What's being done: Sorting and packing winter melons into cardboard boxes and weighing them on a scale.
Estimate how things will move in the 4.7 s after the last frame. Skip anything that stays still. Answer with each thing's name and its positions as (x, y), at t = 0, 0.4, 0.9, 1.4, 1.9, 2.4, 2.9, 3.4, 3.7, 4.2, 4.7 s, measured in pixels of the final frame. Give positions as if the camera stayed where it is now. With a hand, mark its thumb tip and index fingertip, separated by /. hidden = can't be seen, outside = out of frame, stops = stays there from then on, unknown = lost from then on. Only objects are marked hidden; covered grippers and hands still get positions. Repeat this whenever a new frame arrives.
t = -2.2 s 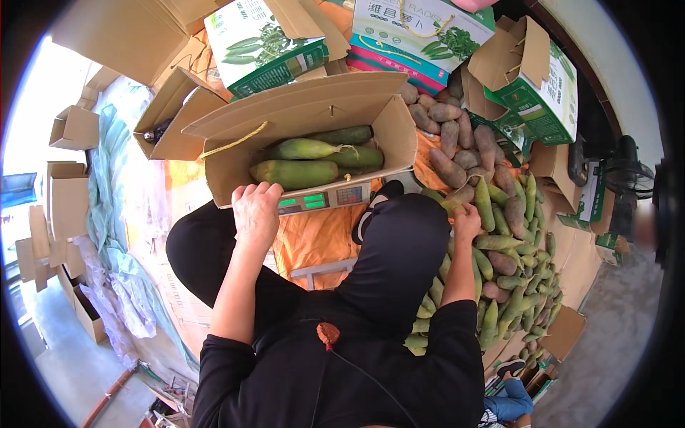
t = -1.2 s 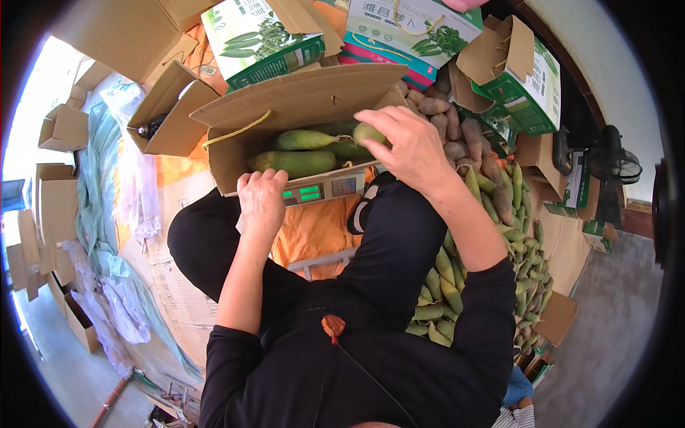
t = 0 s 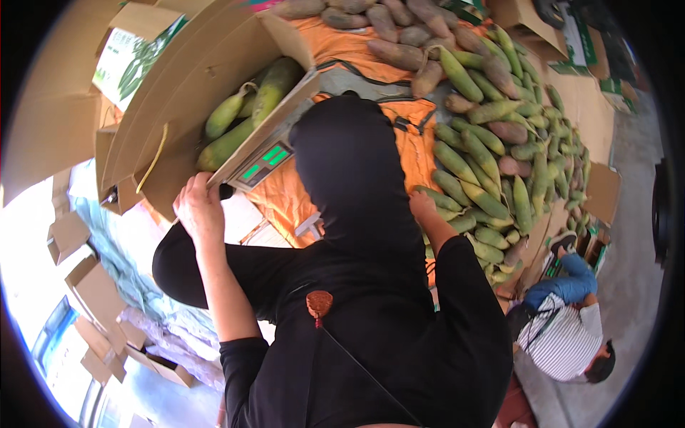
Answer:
short dark green winter melon: hidden hidden hidden (450, 156) (441, 35) (196, 101) (198, 144) stops
left hand: (214, 185)/(211, 178) (215, 183)/(213, 177) (220, 182)/(216, 172) (189, 209)/(175, 195) (170, 218)/(155, 203) (179, 212)/(168, 199) (177, 212)/(166, 199) (177, 210)/(163, 196) (167, 210)/(154, 195) (150, 207)/(143, 198) (180, 180)/(179, 192)
right hand: (412, 209)/(411, 202) (408, 208)/(409, 207) (421, 204)/(421, 201) (431, 176)/(439, 161) (477, 51)/(500, 24) (184, 123)/(175, 88) (290, 44)/(279, 21) (428, 137)/(425, 130) (414, 186)/(415, 182) (417, 69)/(413, 60) (305, 47)/(332, 40)

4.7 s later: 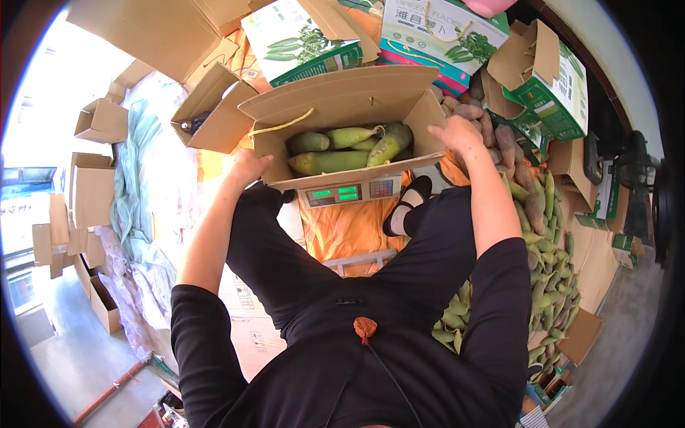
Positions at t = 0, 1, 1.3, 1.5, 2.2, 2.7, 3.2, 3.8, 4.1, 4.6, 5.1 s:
cardboard carton with yellow rope handle: (345, 128) (283, 100) (183, 167) (175, 232) (239, 298) (234, 299) hidden hidden hidden hidden hidden
green and white carton with green flap tab: (538, 80) (538, 80) (538, 80) (538, 80) (538, 80) (538, 80) (538, 80) (569, 77) (572, 81) (586, 132) (531, 122)
left hand: (273, 159)/(260, 168) (201, 132)/(200, 137) (142, 236)/(143, 236) (151, 290)/(151, 293) (198, 314)/(194, 313) (193, 277)/(186, 274) (299, 152)/(300, 141) (292, 156)/(293, 150) (296, 153)/(297, 150) (306, 155)/(308, 151) (301, 153)/(303, 146)
right hand: (431, 128)/(446, 134) (402, 96)/(405, 98) (266, 125)/(283, 125) (220, 196)/(232, 188) (231, 242)/(235, 240) (441, 95)/(439, 99) (505, 116)/(508, 113) (510, 87)/(520, 94) (527, 99)/(531, 101) (562, 177)/(559, 177) (542, 164)/(546, 153)

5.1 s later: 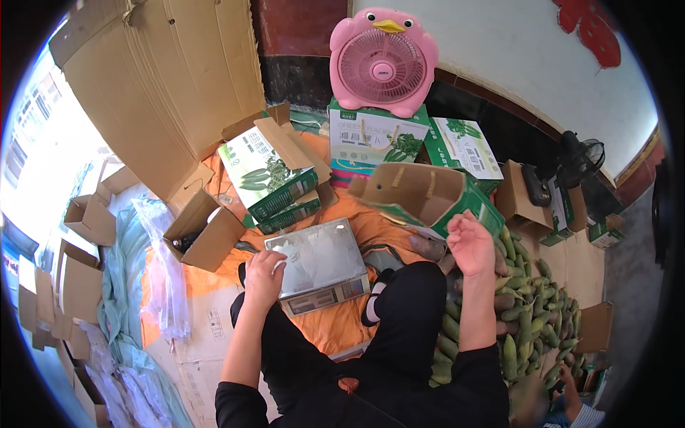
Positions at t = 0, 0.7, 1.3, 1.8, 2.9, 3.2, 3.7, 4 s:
green and white carton with green flap tab: (428, 201) (288, 201) (281, 198) (311, 242) (320, 241) stops
left hand: (283, 265)/(283, 260) (253, 207)/(261, 196) (291, 251)/(290, 240) (302, 285)/(304, 276) (276, 298)/(277, 276) (299, 292)/(301, 275) (300, 288)/(304, 283) (303, 287)/(307, 281)
right hand: (466, 221)/(468, 211) (336, 305)/(335, 287) (405, 273)/(401, 262) (443, 262)/(440, 254) (411, 335)/(419, 329) (408, 320)/(412, 315) (479, 338)/(478, 325) outside/(560, 409)

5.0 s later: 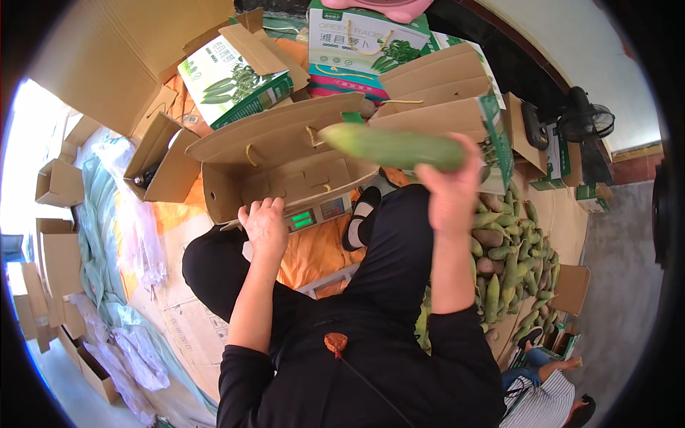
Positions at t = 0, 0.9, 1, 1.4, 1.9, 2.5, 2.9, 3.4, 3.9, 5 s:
green and white printed carton: (449, 116) (398, 113) (397, 112) (388, 96) (385, 90) (409, 102) (448, 122) (501, 159) (520, 105) (500, 104)
dusty green winter melon: (394, 147) (342, 177) stops
right hand: (420, 169)/(450, 136) (388, 106)/(383, 96) (386, 99)/(382, 92) (375, 81)/(370, 79) (356, 92)/(350, 86) (386, 113)/(386, 110) (438, 141)/(436, 139) (525, 199)/(526, 194) (519, 161)/(519, 161) (413, 267)/(416, 263)

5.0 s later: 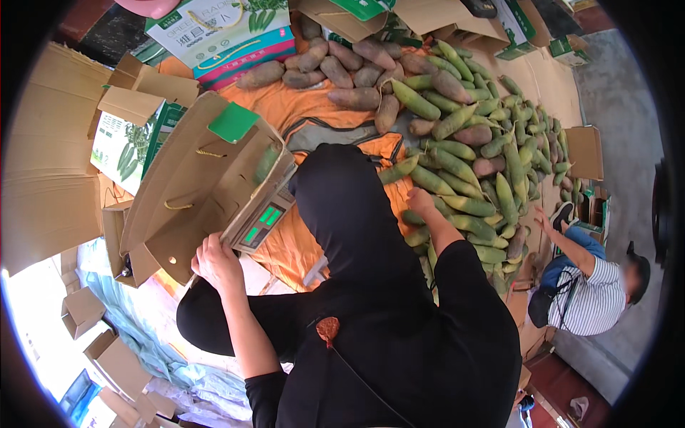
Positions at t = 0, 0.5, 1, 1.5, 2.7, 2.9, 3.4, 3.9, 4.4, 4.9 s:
tapered dark green winter melon: (398, 170) (396, 171) (412, 165) (398, 131) (210, 220) stops
long green winter melon: hidden hidden hidden hidden hidden hidden hidden hidden (452, 213) (440, 141)
right hand: (407, 200)/(408, 195) (406, 179)/(411, 170) (422, 155)/(424, 148) (412, 117)/(406, 111) (248, 142)/(233, 140) (360, 102)/(352, 96) (431, 229)/(438, 220) (431, 228)/(432, 224) (456, 208)/(453, 218) (482, 129)/(466, 144)

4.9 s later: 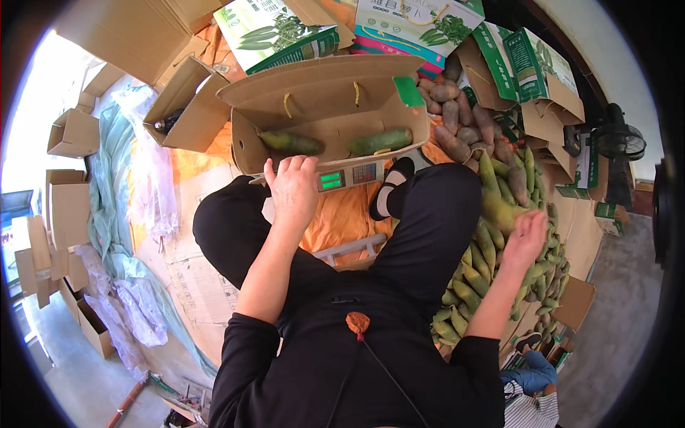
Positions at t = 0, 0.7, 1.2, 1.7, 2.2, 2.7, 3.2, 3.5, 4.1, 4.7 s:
dusty green winter melon: (380, 141) (380, 141) (380, 141) (380, 141) (359, 142) (344, 149) stops
long green winter melon: (501, 212) (354, 112) (333, 125) stops
large pale green winter melon: hidden hidden hidden hidden hidden hidden (460, 240) (448, 258) (460, 241) (481, 118)
left hand: (314, 175)/(314, 160) (314, 173)/(315, 163) (309, 169)/(311, 158) (311, 171)/(312, 158) (308, 172)/(311, 161) (303, 172)/(305, 159) (299, 168)/(301, 156) (300, 167)/(300, 155) (305, 175)/(304, 155) (315, 174)/(313, 166)
right hand: (546, 213)/(531, 217) (350, 66)/(349, 78) (352, 99)/(346, 88) (380, 132)/(373, 122) (385, 147)/(381, 133) (431, 121)/(421, 101) (455, 257)/(469, 250) (442, 263)/(456, 259) (445, 252)/(457, 243) (532, 154)/(553, 135)

